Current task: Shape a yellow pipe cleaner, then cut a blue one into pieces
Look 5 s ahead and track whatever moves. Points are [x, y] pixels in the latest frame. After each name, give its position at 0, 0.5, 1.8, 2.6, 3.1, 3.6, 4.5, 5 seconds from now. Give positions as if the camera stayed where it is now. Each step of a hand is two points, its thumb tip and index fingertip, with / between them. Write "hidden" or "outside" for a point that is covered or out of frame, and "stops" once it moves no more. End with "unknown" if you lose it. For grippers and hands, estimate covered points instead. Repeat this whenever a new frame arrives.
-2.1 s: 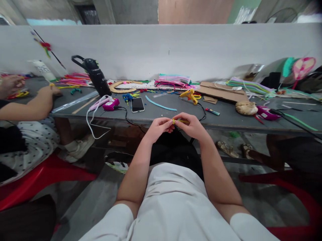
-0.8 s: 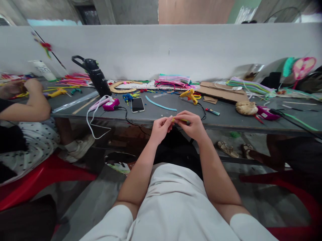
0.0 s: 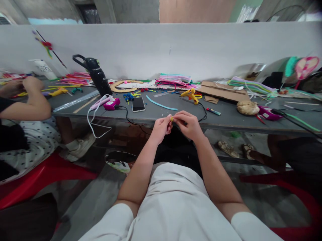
short yellow pipe cleaner: [172, 119] [173, 105] [172, 88] [173, 91] [173, 91] [173, 91] [141, 81] [141, 86]
light blue pipe cleaner: [160, 105] [160, 105] [160, 105] [160, 105] [160, 105] [160, 105] [159, 104] [179, 82]
light blue pipe cleaner: [159, 105] [159, 105] [159, 105] [159, 105] [159, 105] [159, 105] [158, 104] [178, 82]
left hand: [172, 114]/[170, 125] [172, 104]/[173, 106] [172, 87]/[171, 87] [174, 89]/[174, 89] [174, 89]/[174, 91] [174, 88]/[174, 90] [143, 84]/[141, 83] [143, 88]/[142, 86]
right hand: [175, 120]/[171, 120] [175, 108]/[174, 110] [173, 95]/[174, 98] [172, 97]/[175, 101] [172, 97]/[175, 101] [172, 98]/[174, 102] [173, 106]/[173, 107] [184, 90]/[185, 87]

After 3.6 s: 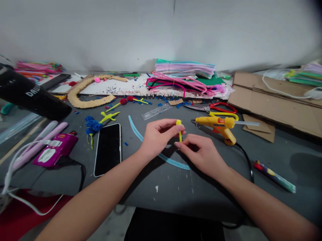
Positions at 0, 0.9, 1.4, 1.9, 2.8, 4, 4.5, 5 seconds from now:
short yellow pipe cleaner: [180, 131] [108, 100] [112, 108] [118, 114] stops
light blue pipe cleaner: [160, 155] [150, 146] [199, 107] [193, 112] [176, 147] [149, 129] [130, 126] [131, 118]
light blue pipe cleaner: [159, 156] [149, 148] [194, 106] [187, 109] [176, 148] [145, 134] [121, 129] [122, 129]
scissors with red and yellow handles: [209, 109] [209, 109] [209, 109] [209, 109] [209, 109] [209, 109] [223, 97] [211, 119]
left hand: [184, 127]/[183, 123] [115, 101]/[115, 95] [118, 108]/[117, 99] [119, 105]/[120, 96] [178, 150]/[173, 150] [164, 130]/[164, 131] [151, 123]/[153, 125] [140, 114]/[146, 108]
right hand: [178, 144]/[184, 153] [180, 164]/[180, 164] [213, 137]/[214, 126] [205, 143]/[200, 132] [191, 149]/[187, 150] [223, 114]/[219, 111] [228, 98]/[238, 102] unknown

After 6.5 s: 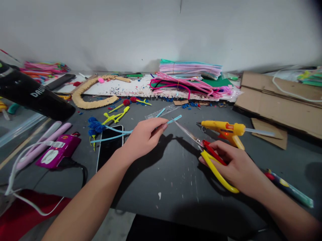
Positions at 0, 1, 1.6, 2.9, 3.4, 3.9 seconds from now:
light blue pipe cleaner: [148, 130] [146, 133] [146, 135] [144, 139] stops
scissors with red and yellow handles: [202, 146] [202, 151] [203, 153] [205, 159] [207, 158] [209, 158]
left hand: [166, 126]/[169, 127] [168, 130]/[170, 130] [169, 131]/[169, 135] [173, 136]/[170, 141] stops
right hand: [201, 160]/[205, 156] [203, 163]/[209, 163] [203, 167]/[214, 172] [207, 174]/[219, 177] unknown

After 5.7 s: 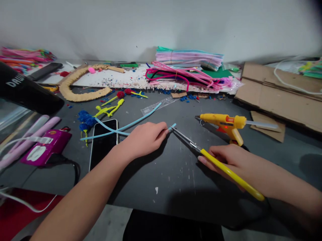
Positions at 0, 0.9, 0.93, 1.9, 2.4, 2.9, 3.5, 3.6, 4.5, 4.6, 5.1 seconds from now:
light blue pipe cleaner: [137, 135] [127, 134] [127, 134] [134, 137] [135, 137] [135, 138] [134, 137] [133, 137] [135, 137] stops
scissors with red and yellow handles: hidden [203, 148] [204, 148] [203, 148] [202, 148] [200, 149] [197, 143] [197, 143] [201, 146] stops
left hand: [168, 133]/[163, 137] [160, 128]/[156, 133] [161, 128]/[157, 133] [168, 127]/[166, 132] [169, 128]/[166, 134] [169, 129]/[166, 134] [164, 130]/[159, 136] [163, 129]/[158, 135] [166, 125]/[162, 132] stops

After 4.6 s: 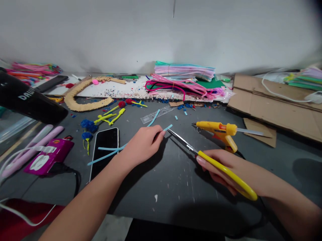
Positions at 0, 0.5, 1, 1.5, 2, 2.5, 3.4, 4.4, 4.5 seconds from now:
light blue pipe cleaner: [136, 145] [137, 144] [137, 144] [138, 144] [139, 140] [137, 138] [144, 139] stops
left hand: [165, 133]/[162, 140] [166, 134]/[163, 141] [167, 135]/[163, 141] [167, 135]/[163, 142] [158, 136]/[154, 142] [155, 133]/[151, 139] [163, 133]/[159, 140] stops
right hand: [198, 164]/[201, 168] [197, 163]/[203, 171] [197, 163]/[206, 172] [197, 164]/[210, 172] [193, 158]/[206, 169] [195, 154]/[205, 169] [199, 156]/[201, 169] [198, 157]/[202, 170] [195, 158]/[204, 171]

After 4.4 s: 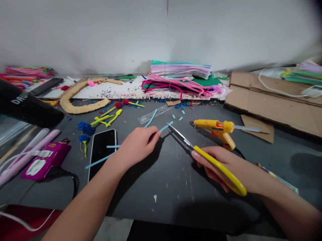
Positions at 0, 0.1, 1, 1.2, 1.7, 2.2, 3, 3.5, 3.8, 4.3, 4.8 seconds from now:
light blue pipe cleaner: [141, 140] [141, 140] [136, 136] [140, 138] [143, 139] [143, 139] [141, 138] [140, 132] [145, 135] stops
left hand: [161, 134]/[157, 141] [161, 134]/[157, 142] [153, 128]/[150, 136] [158, 129]/[156, 136] [161, 131]/[158, 138] [161, 132]/[159, 138] [157, 133]/[154, 140] [153, 128]/[151, 135] [159, 130]/[158, 135] stops
right hand: [195, 156]/[200, 168] [193, 157]/[202, 169] [195, 152]/[199, 168] [195, 154]/[200, 168] [191, 155]/[199, 169] [191, 157]/[200, 170] [186, 156]/[199, 167] [191, 151]/[198, 167] stops

